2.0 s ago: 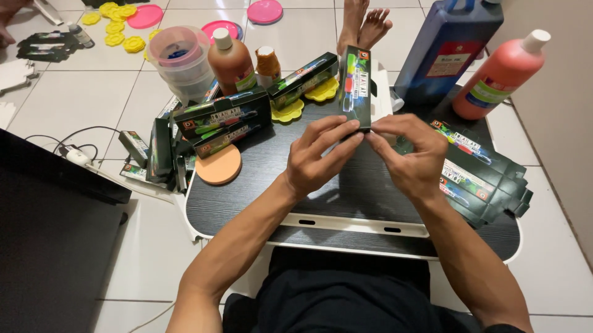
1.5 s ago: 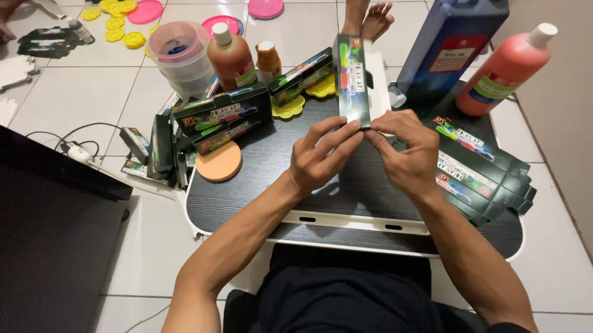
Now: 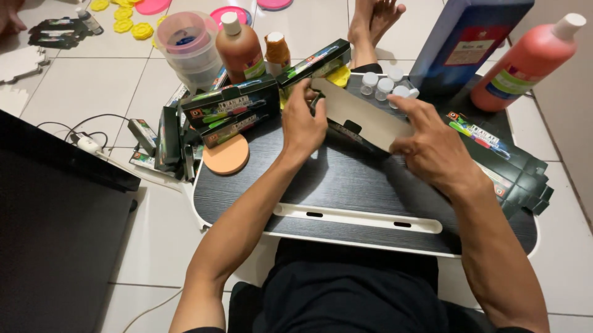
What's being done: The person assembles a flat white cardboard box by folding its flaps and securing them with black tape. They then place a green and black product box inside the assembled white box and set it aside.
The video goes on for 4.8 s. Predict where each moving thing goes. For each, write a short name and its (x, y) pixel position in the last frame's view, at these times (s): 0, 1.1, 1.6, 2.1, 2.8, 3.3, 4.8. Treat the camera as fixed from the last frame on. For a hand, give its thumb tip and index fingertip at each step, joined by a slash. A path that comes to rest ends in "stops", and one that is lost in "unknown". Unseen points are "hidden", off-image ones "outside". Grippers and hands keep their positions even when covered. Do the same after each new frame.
left hand: (322, 101)/(309, 79) (303, 117)/(307, 113) (305, 118)/(309, 107) (305, 120)/(309, 108) (335, 114)/(313, 108) (328, 119)/(314, 110) (324, 126)/(321, 115)
right hand: (396, 141)/(397, 153) (396, 122)/(407, 95) (401, 122)/(410, 96) (400, 121)/(402, 96) (389, 120)/(396, 101) (385, 117)/(391, 104) (391, 128)/(390, 115)

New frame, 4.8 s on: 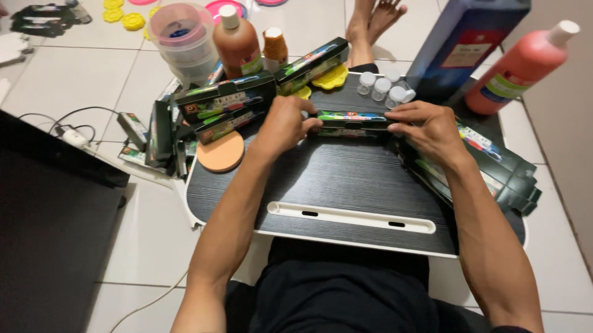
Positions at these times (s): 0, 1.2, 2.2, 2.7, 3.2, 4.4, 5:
green and black printed carton: (352, 123) (352, 126) (88, 74) (168, 113) stops
flat carton blank, printed green with white inside: (482, 166) (482, 166) (482, 166) (482, 166) (482, 166) (477, 147) (382, 109)
left hand: (321, 124)/(318, 113) (320, 134)/(314, 113) (88, 126)/(95, 136) (122, 121)/(119, 121) (398, 131)/(390, 130) (373, 126)/(367, 128) (355, 95)/(342, 96)
right hand: (387, 128)/(387, 114) (393, 130)/(389, 117) (393, 111)/(390, 112) (384, 122)/(382, 123) (454, 175)/(462, 157) (497, 137)/(502, 163) (440, 88)/(438, 95)

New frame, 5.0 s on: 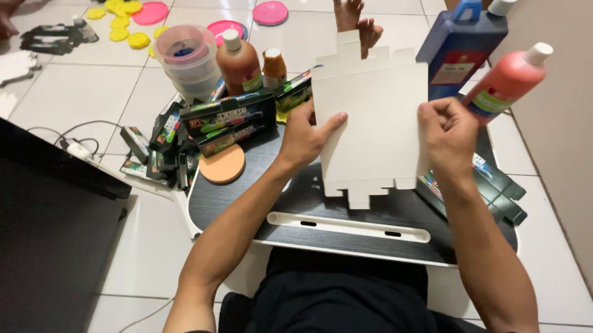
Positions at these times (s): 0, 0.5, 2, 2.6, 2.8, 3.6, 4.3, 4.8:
flat carton blank, printed green with white inside: (371, 125) (366, 134) (346, 164) (336, 169) (332, 170) (324, 164) (322, 161) (325, 157)
left hand: (346, 112)/(334, 112) (329, 110)/(330, 97) (355, 140)/(352, 132) (345, 217)/(345, 202) (343, 211)/(338, 205) (331, 202)/(324, 196) (312, 191)/(316, 180) (317, 193)/(315, 194)
right hand: (426, 106)/(424, 112) (412, 118)/(417, 115) (390, 149)/(396, 136) (382, 164)/(378, 151) (376, 170)/(371, 158) (354, 190)/(357, 192) (353, 185)/(354, 179) (353, 182)/(355, 184)

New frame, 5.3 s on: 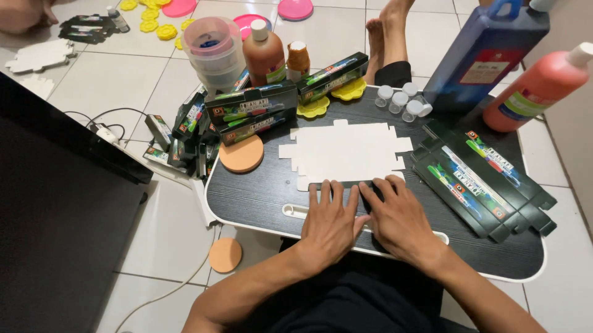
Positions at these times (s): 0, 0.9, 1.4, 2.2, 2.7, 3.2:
left hand: (370, 215)/(353, 188) (344, 209)/(335, 186) (345, 207)/(331, 186) (352, 186)/(350, 181) (357, 182)/(354, 180) (356, 180)/(353, 172)
right hand: (373, 210)/(361, 185) (376, 207)/(377, 185) (374, 202)/(382, 184) (378, 184)/(380, 180) (369, 180)/(370, 182) (372, 178)/(370, 170)

